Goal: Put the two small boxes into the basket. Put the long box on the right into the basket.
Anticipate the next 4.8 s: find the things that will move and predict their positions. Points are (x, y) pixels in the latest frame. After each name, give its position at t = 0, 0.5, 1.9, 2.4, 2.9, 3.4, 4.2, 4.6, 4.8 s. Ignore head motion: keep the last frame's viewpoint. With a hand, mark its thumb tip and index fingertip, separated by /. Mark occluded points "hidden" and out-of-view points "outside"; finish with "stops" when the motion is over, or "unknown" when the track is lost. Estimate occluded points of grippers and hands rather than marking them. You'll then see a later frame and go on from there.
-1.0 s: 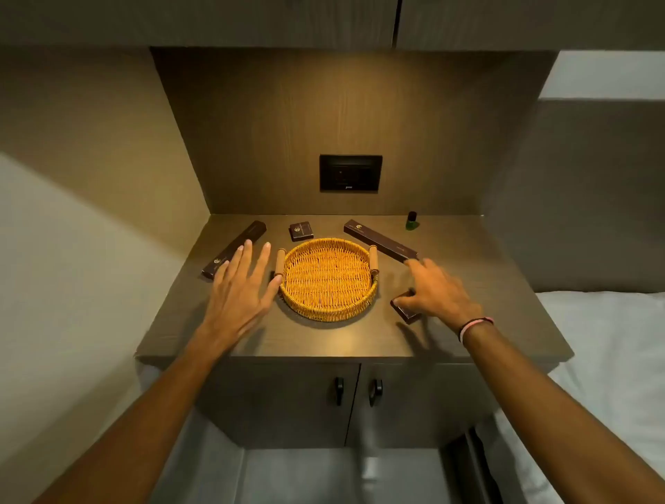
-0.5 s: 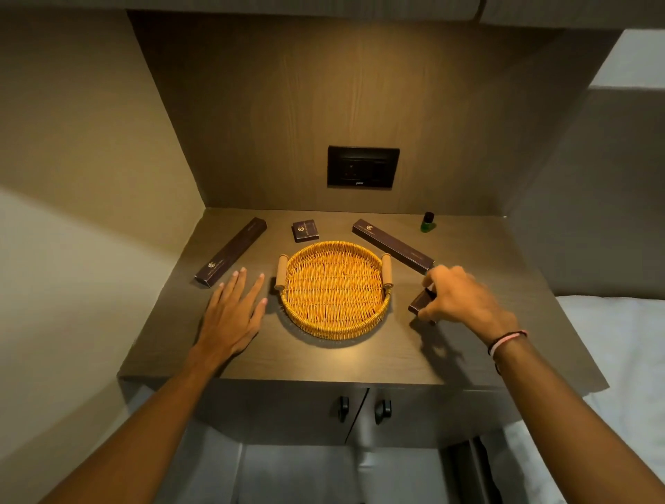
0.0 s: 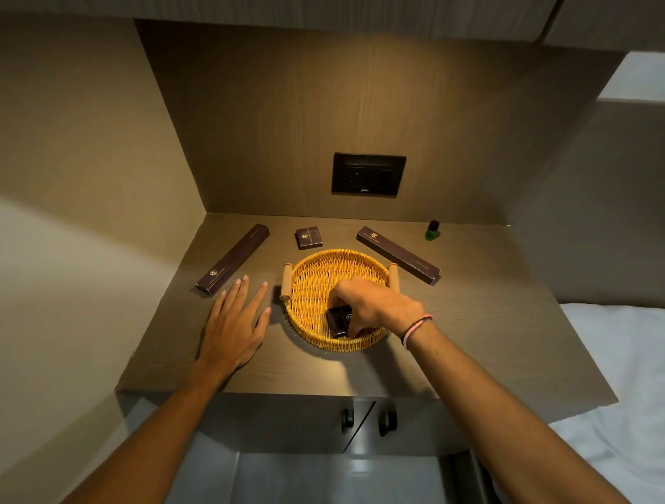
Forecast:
small brown box: (309, 238) (308, 238) (341, 297) stops
long brown box: (398, 255) (398, 255) (398, 255) (398, 255) (395, 252) (366, 196) (370, 269) stops
left hand: (266, 311)/(261, 285) (265, 309)/(261, 283) (266, 310)/(261, 284) (266, 311)/(260, 284) (266, 309)/(261, 283) (266, 310)/(261, 284) (267, 309)/(261, 284) (255, 296)/(254, 288) (223, 272)/(214, 259)
right hand: (350, 331)/(335, 304) (311, 250)/(305, 230) (347, 307)/(340, 282) (345, 307)/(340, 280) (402, 264)/(408, 251) (357, 210)/(379, 171) (359, 279)/(374, 242) (412, 252)/(422, 240) (421, 287)/(430, 273)

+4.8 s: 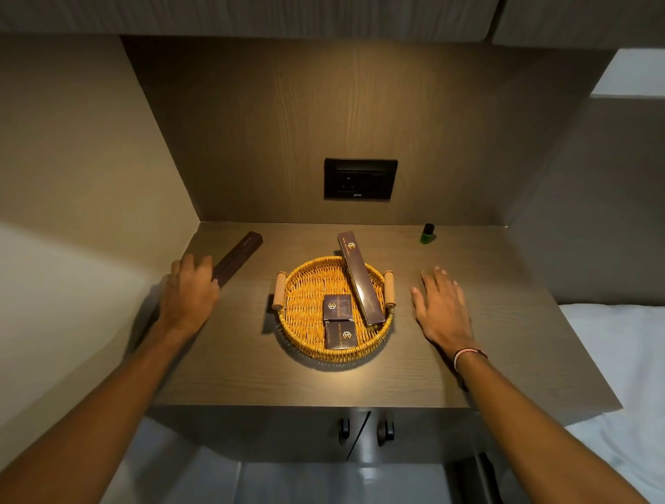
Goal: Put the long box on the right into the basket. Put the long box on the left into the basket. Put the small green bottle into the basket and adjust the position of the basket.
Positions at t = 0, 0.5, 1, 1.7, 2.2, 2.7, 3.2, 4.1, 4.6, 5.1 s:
long brown box: (226, 267) (235, 268) (318, 267) (302, 283) stops
small green bottle: (427, 233) (427, 233) (427, 233) (427, 233) (427, 233) (427, 233) (426, 233) (329, 263) (321, 264) (321, 264)
left hand: (214, 282)/(205, 269) (226, 291)/(208, 278) (329, 297)/(306, 283) (314, 304)/(308, 286) (273, 270)/(266, 253) (250, 300)/(243, 279) (250, 300)/(245, 279) (249, 297)/(245, 276) (258, 265)/(259, 262) (278, 286)/(276, 261)
right hand: (416, 292)/(425, 277) (415, 290)/(424, 276) (415, 290)/(425, 276) (416, 290)/(425, 277) (417, 289)/(424, 275) (419, 269)/(427, 265) (431, 235)/(429, 231) (325, 267)/(326, 251) (374, 268)/(387, 254) (368, 283)/(378, 286)

